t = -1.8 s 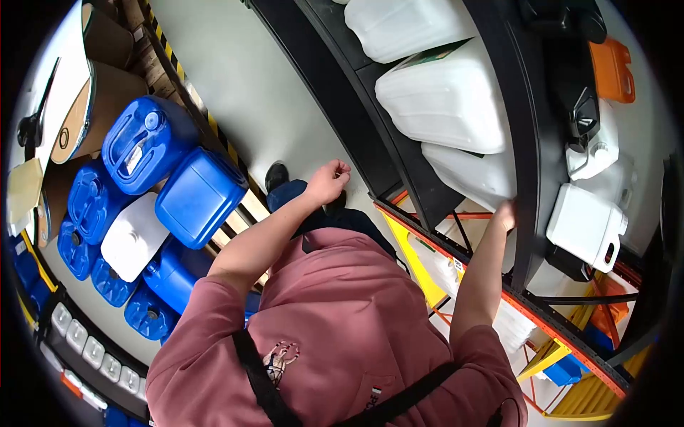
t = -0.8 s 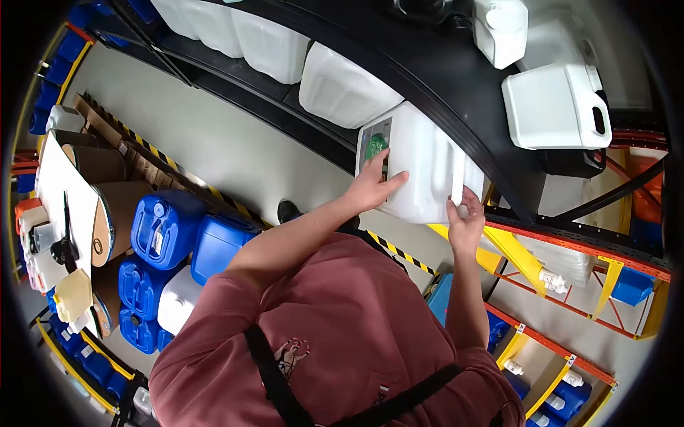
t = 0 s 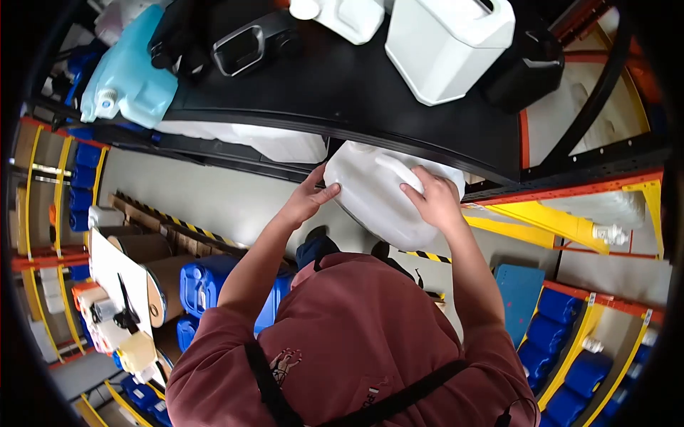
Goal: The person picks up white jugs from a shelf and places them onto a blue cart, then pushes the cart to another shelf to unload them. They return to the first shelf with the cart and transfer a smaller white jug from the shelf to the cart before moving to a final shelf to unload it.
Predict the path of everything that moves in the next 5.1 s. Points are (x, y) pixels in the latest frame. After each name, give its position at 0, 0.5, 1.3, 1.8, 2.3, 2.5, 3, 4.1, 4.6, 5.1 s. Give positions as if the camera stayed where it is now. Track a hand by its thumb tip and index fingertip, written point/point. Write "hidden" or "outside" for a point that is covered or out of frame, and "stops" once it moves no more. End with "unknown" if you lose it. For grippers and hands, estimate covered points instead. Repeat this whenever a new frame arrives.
large white jug with green label: (390, 192) (389, 202) (493, 301) (527, 310) (553, 309) (550, 315) (539, 321) (527, 332) (523, 336) (523, 336)
left hand: (341, 186)/(326, 165) (337, 197)/(346, 170) (522, 300)/(525, 276) (563, 301)/(559, 284) (579, 306)/(577, 294) (578, 311)/(575, 303) (559, 331)/(558, 320) (551, 339)/(549, 331) (558, 286)/(554, 281) (531, 235)/(527, 229)
right hand: (402, 186)/(412, 176) (395, 216)/(407, 219) (521, 333)/(518, 333) (554, 330)/(549, 330) (574, 321)/(571, 322) (570, 326)/(567, 326) (554, 335)/(553, 333) (541, 344)/(539, 344) (527, 350)/(527, 350) (554, 319)/(553, 320)

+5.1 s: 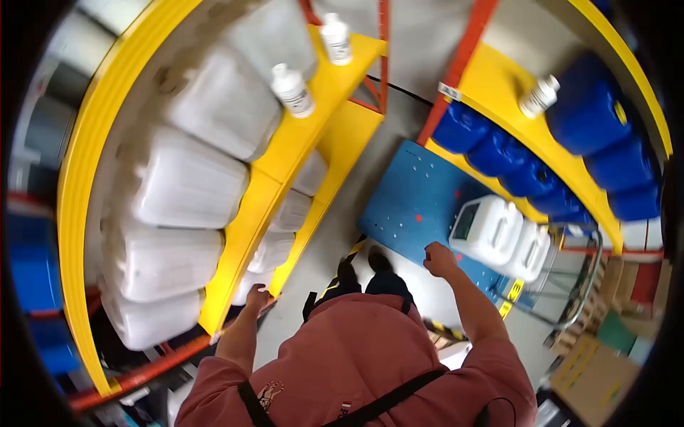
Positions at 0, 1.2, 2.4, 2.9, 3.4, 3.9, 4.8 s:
large white jug with green label: outside outside outside (195, 426) (194, 426) outside (188, 424)
left hand: (268, 294)/(265, 288) (315, 401)/(318, 398) outside outside/(266, 425) (251, 423)/(253, 420) (214, 423)/(221, 417) (206, 419)/(208, 412)
right hand: (427, 262)/(429, 261) (262, 366)/(256, 361) (189, 415)/(184, 404) (184, 413)/(177, 404) (185, 415)/(180, 408) (201, 423)/(197, 421) (198, 414)/(193, 412)

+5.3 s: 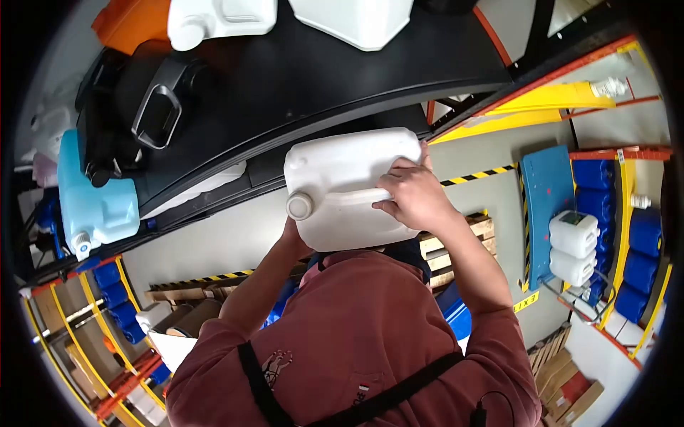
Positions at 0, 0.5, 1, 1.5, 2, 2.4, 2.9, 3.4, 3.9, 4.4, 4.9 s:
large white jug with green label: (353, 189) (475, 198) (557, 208) (591, 179) (599, 176) (592, 181) (590, 186) stops
left hand: (305, 191)/(334, 189) (461, 186)/(464, 183) (564, 180)/(549, 184) (604, 172)/(590, 159) (610, 172)/(601, 159) (600, 179)/(595, 170) (598, 182)/(594, 174) (595, 170)/(590, 165) (587, 148)/(581, 144) (539, 124)/(535, 123) (574, 158)/(565, 154)
right hand: (381, 208)/(386, 191) (508, 224)/(515, 222) (580, 222)/(577, 228) (606, 187)/(602, 193) (610, 182)/(606, 186) (601, 188)/(597, 190) (597, 192)/(596, 193) (601, 201)/(602, 201) (571, 236)/(568, 239) (589, 218)/(587, 222) (593, 225)/(591, 228)

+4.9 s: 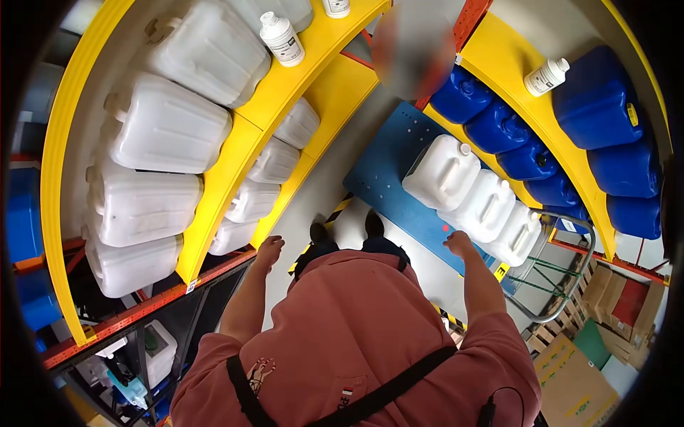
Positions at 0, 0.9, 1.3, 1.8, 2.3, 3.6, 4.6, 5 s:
large white jug with green label: (482, 206) (482, 206) (482, 206) (482, 206) hidden (503, 231) (539, 286) (543, 308)
large white jug with green label: (442, 172) (442, 172) (442, 172) hidden hidden (527, 234) (546, 292) (549, 312)
blue platform cart: (417, 197) (417, 197) (417, 197) (417, 197) (550, 292) (575, 298) (565, 348) (561, 361)
large white jug with dark label: (516, 235) (516, 235) (516, 235) (516, 235) (525, 236) (533, 264) (555, 310) (553, 330)
left hand: (282, 242)/(280, 239) (309, 176)/(309, 176) (509, 245)/(508, 241) (579, 271)/(573, 269) (571, 278)/(570, 273) (569, 325)/(560, 327) (573, 357)/(568, 357) (567, 375)/(562, 374)
right hand: (441, 244)/(447, 243) (418, 334)/(417, 335) (409, 356)/(408, 353) (439, 372)/(436, 370) (501, 365)/(497, 364) (604, 300)/(609, 292) (592, 330)/(591, 327) (586, 349)/(584, 348)

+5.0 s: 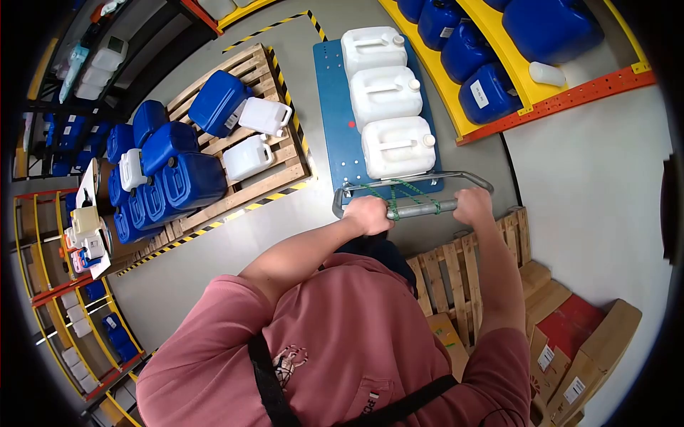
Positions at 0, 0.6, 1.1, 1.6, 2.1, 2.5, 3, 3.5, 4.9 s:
large white jug with green label: (386, 95) (388, 134) (379, 158) (357, 180) (355, 187) (347, 201) (337, 213) (316, 237) (248, 303)
large white jug with green label: (373, 50) (404, 137) (364, 178) (312, 217) (305, 247) (308, 264) (291, 293) (250, 325) (187, 361)
blue platform cart: (369, 123) (377, 172) (355, 197) (324, 221) (322, 229) (323, 237) (309, 249) (280, 270) (213, 315)
large white jug with dark label: (398, 147) (390, 190) (371, 212) (345, 232) (336, 238) (324, 250) (315, 259) (292, 275) (231, 320)
left hand: (390, 223)/(379, 218) (362, 285)/(352, 277) (318, 306)/(311, 296) (277, 320)/(273, 308) (260, 321)/(254, 310) (245, 326)/(241, 315) (238, 335)/(236, 324) (215, 341)/(213, 331) (172, 357)/(173, 351)
right hand: (463, 209)/(461, 206) (434, 281)/(433, 276) (388, 314)/(389, 308) (340, 333)/(343, 329) (319, 342)/(322, 338) (296, 352)/(302, 349) (284, 358)/(289, 355) (256, 366)/(258, 363) (195, 377)/(198, 377)

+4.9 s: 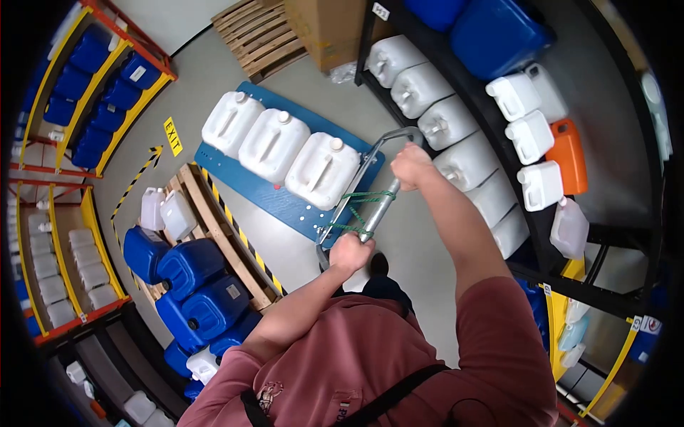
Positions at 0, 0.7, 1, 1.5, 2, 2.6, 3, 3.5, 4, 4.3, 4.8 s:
large white jug with green label: (275, 144) (405, 213) (412, 260) (429, 325) (467, 359) (471, 399) (477, 411) (482, 424) outside outside outside
large white jug with green label: (232, 123) (382, 191) (391, 247) (414, 320) (465, 360) (471, 403) (478, 414) outside outside outside outside
blue platform cart: (283, 176) (417, 233) (416, 279) (426, 338) (464, 364) (469, 401) (475, 412) (480, 424) outside (493, 426) outside
large white jug with dark label: (322, 171) (431, 235) (436, 276) (446, 335) (471, 363) (473, 400) (478, 411) (483, 422) outside outside outside
left hand: (369, 241)/(360, 243) (426, 292)/(412, 294) (435, 322)/(423, 322) (444, 370)/(433, 368) (457, 391)/(448, 391) (461, 417)/(454, 417) (464, 426)/(459, 426) outside outside outside outside
right hand: (411, 182)/(408, 176) (465, 244)/(463, 240) (474, 279)/(472, 275) (486, 336)/(483, 333) (491, 359)/(488, 357) (490, 393)/(489, 391) (492, 407)/(491, 404) (497, 416)/(497, 414) (495, 425)/(495, 424) outside outside

